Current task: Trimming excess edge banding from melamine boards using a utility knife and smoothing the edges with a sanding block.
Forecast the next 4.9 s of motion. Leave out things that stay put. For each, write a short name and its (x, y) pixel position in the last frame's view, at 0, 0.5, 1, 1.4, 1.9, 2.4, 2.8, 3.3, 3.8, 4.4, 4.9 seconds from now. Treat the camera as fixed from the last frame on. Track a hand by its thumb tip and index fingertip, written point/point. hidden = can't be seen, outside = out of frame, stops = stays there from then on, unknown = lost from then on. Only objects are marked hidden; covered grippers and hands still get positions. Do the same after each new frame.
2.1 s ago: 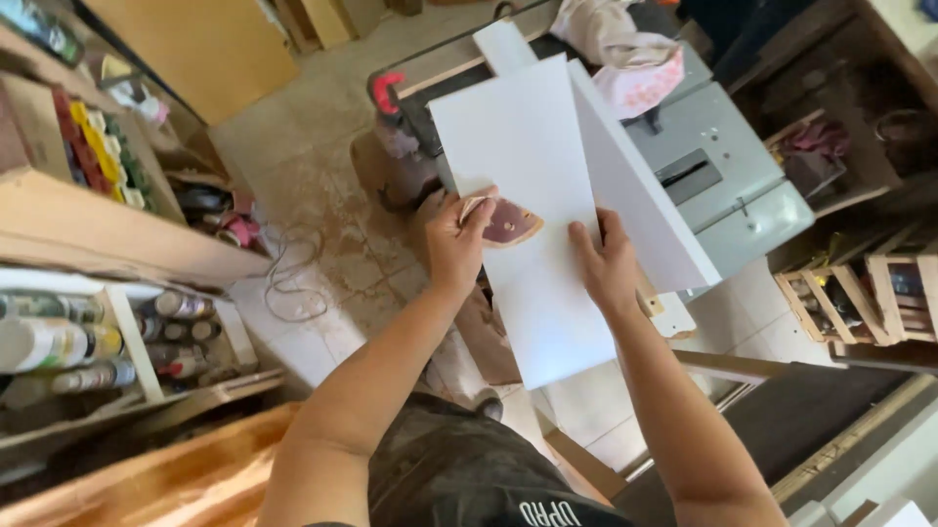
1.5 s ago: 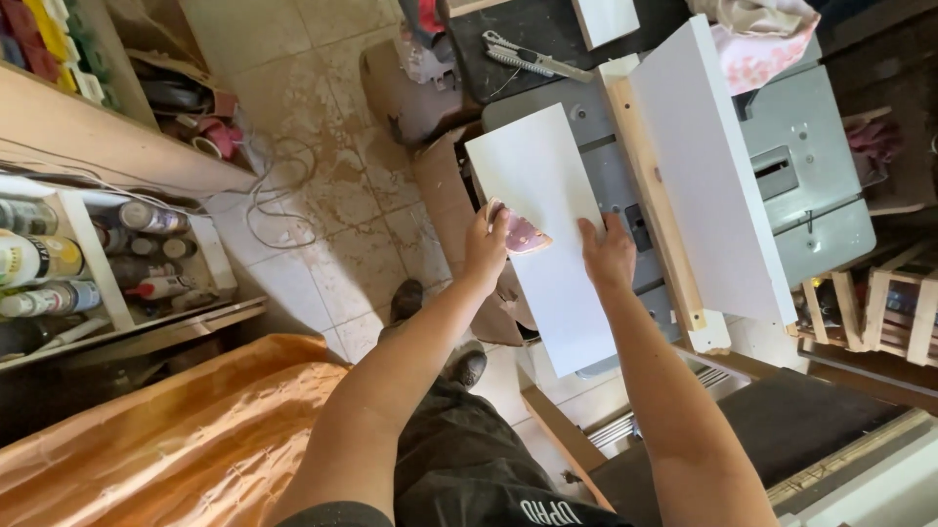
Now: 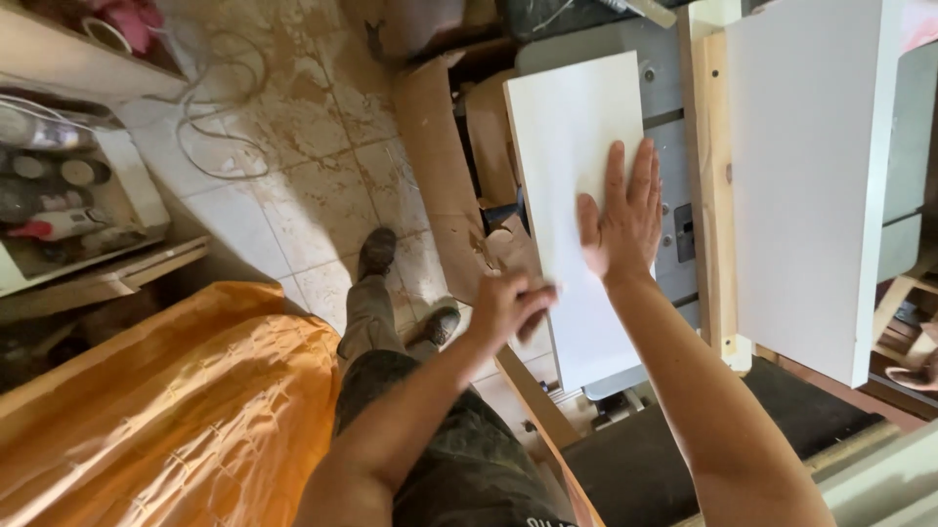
half-round sanding block: (533, 307) (526, 261) (508, 201) (522, 207) (525, 288) (537, 313) (547, 376) (548, 419) (539, 364) (543, 364) (544, 354)
left hand: (555, 277)/(542, 287) (552, 238)/(534, 248) (538, 154)/(512, 175) (549, 159)/(529, 182) (560, 258)/(532, 275) (559, 299)/(535, 323) (566, 338)/(556, 357) (547, 419)/(548, 415) (555, 357)/(551, 367) (563, 364)/(550, 370) (562, 347)/(541, 360)

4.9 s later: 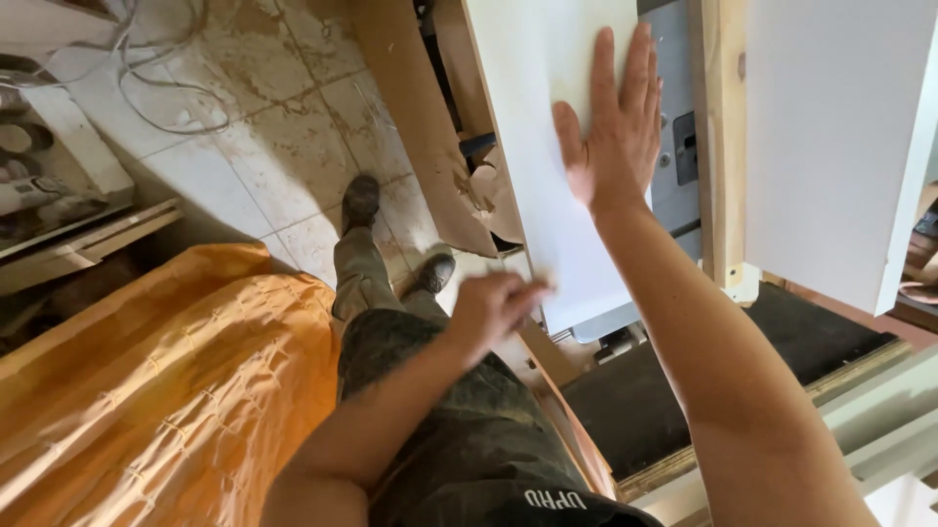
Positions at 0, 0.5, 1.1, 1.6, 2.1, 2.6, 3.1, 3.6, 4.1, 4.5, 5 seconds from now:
white melamine board: (557, 146) (557, 146) (557, 146) (557, 146) (557, 146) (557, 146) (557, 146) (557, 146) (605, 131) (685, 144) (905, 320)
half-round sanding block: (528, 297) (512, 227) (439, 55) outside (467, 116) (495, 215) (502, 339) (491, 226) outside outside hidden
left hand: (547, 288)/(526, 304) (545, 203)/(512, 226) (476, 20)/(454, 67) outside (476, 238)/(536, 204) (506, 168)/(499, 207) (525, 344)/(508, 326) (462, 88)/(517, 35) outside outside unknown
right hand: (562, 103)/(611, 33) (556, 101)/(606, 29) (560, 100)/(604, 31) (561, 103)/(605, 35) (562, 106)/(607, 38) (565, 99)/(613, 29) (565, 104)/(589, 55) (531, 290)/(559, 251) (590, 339)/(608, 314) (664, 308)/(707, 292) outside

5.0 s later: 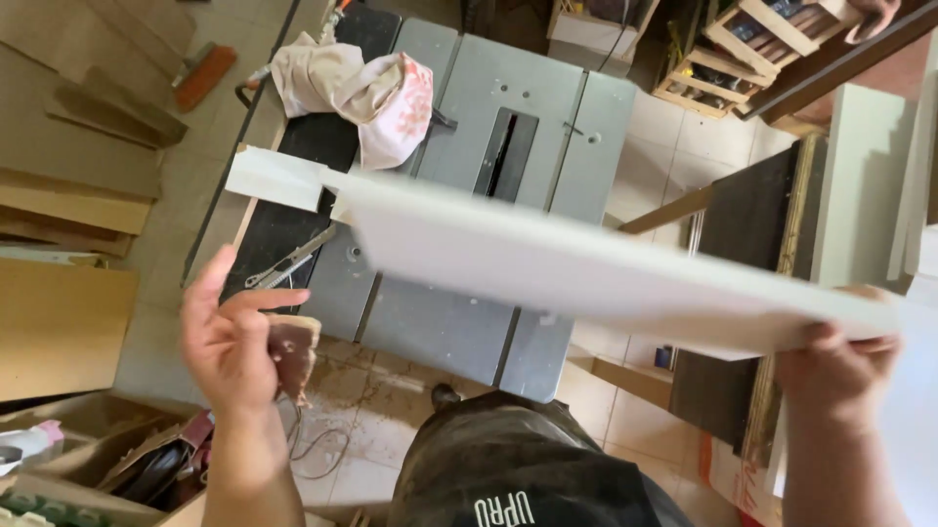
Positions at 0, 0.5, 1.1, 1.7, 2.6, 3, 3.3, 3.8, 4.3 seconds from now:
white melamine board: (586, 271) (592, 150) (544, 192) (538, 196) (538, 187) stops
white melamine board: (462, 222) (462, 222) (462, 222) (462, 222) (470, 215) (453, 217) (470, 252) (491, 316) (463, 359)
half-round sanding block: (293, 356) (354, 394) (371, 454) (333, 358) (307, 285) stops
left hand: (259, 300)/(235, 256) (326, 360)/(327, 352) (340, 411)/(345, 409) (311, 352)/(303, 342) (340, 195)/(326, 170) (302, 182)/(283, 156) (304, 219)/(268, 191) (335, 287)/(317, 270) (333, 328)/(328, 322)
right hand: (819, 320)/(818, 312) (715, 160)/(714, 162) (645, 180)/(642, 185) (617, 195)/(633, 200) (583, 265)/(590, 259) (610, 248)/(644, 229) (633, 293)/(674, 259) (643, 345)/(677, 312) (581, 412)/(578, 407)

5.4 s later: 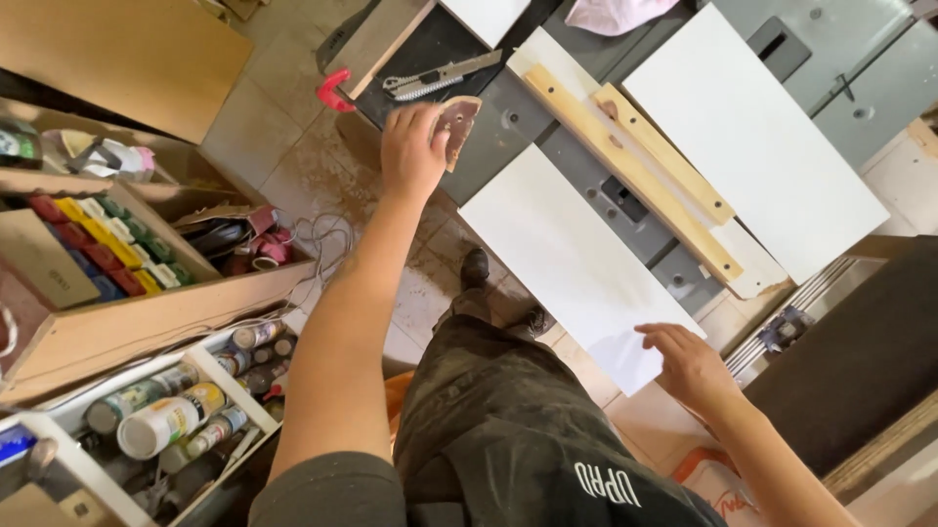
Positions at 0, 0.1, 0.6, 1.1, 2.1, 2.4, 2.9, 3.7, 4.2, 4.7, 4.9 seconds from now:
white melamine board: (579, 268) (576, 266) (564, 254) (559, 254) (561, 259) (561, 259) (561, 259) (561, 259) (561, 259) (564, 271) (559, 268)
silver utility knife: (440, 78) (440, 78) (444, 40) (422, 201) (439, 219) (453, 237) (505, 291) (603, 424) (484, 347) (440, 263) (433, 251)
left hand: (447, 135)/(440, 109) (448, 102)/(445, 67) (447, 63)/(447, 60) (426, 204)/(414, 212) (443, 223)/(434, 230) (457, 243)/(447, 251) (510, 294)/(498, 302) (622, 419)/(603, 428) (504, 358)/(493, 345) (466, 255)/(458, 231) (461, 247)/(453, 222)
right hand: (657, 350)/(642, 347) (620, 322)/(609, 318) (516, 273)/(510, 226) (519, 252)/(508, 209) (527, 240)/(510, 214) (529, 240)/(511, 215) (527, 237)/(508, 211) (526, 239)/(514, 209) (564, 361)/(542, 313) (476, 246)/(470, 194) (471, 231)/(469, 197)

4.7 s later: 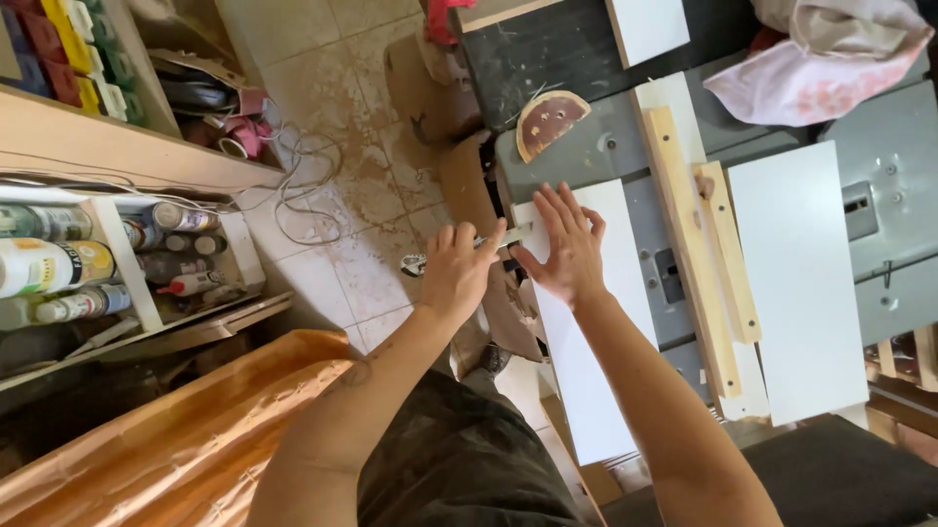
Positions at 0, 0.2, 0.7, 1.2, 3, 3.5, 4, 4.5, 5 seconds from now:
white melamine board: (591, 319) (589, 314) (585, 313) (585, 313) (905, 482) (599, 337) (583, 315) (569, 303) (583, 302)
silver utility knife: (469, 250) (468, 235) (464, 227) (463, 225) (641, 394) (541, 351) (528, 328) (431, 283) (467, 191)
left hand: (497, 254)/(501, 227) (494, 243)/(500, 214) (493, 234)/(499, 209) (495, 232)/(501, 211) (691, 418)/(669, 392) (569, 345)/(555, 366) (554, 327)/(542, 346) (446, 281)/(438, 290) (468, 187)/(451, 200)
right hand: (512, 250)/(535, 196) (516, 233)/(531, 198) (514, 215)/(533, 200) (517, 216)/(535, 200) outside (521, 219)/(524, 209) (507, 235)/(507, 198) (518, 224)/(517, 185) (541, 249)/(542, 203)

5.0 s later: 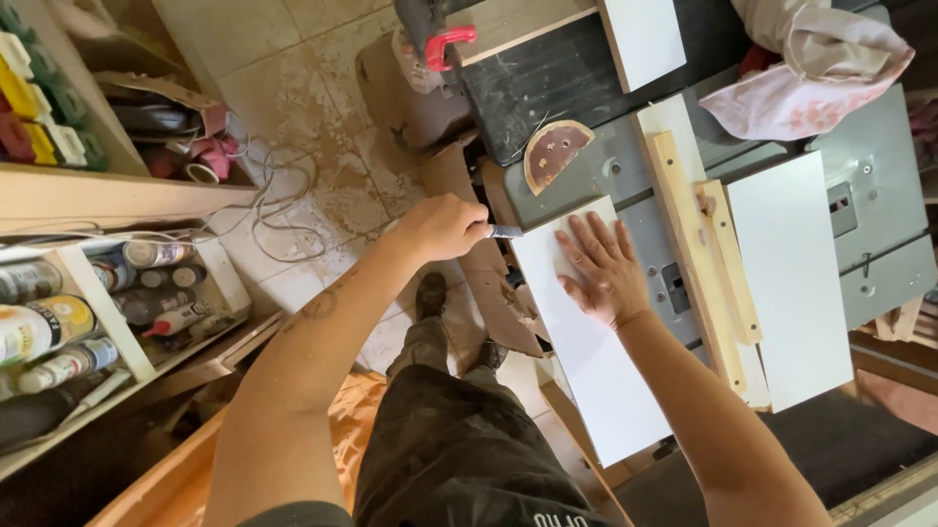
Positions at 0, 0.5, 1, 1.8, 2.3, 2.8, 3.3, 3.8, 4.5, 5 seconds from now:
white melamine board: (604, 329) (599, 328) (599, 328) (599, 328) (599, 328) (599, 328) (599, 328) (580, 315) (606, 337) (602, 332)
silver utility knife: (481, 230) (482, 232) (489, 257) (518, 339) (552, 421) (568, 489) (504, 443) (511, 454) (582, 486) (559, 458)
left hand: (481, 227)/(466, 240) (484, 236)/(467, 245) (503, 261)/(486, 266) (530, 347)/(511, 345) (567, 424)/(549, 425) (593, 491)/(574, 492) (509, 451)/(490, 453) (528, 467)/(503, 462) (575, 499)/(566, 498) (563, 474)/(546, 471)

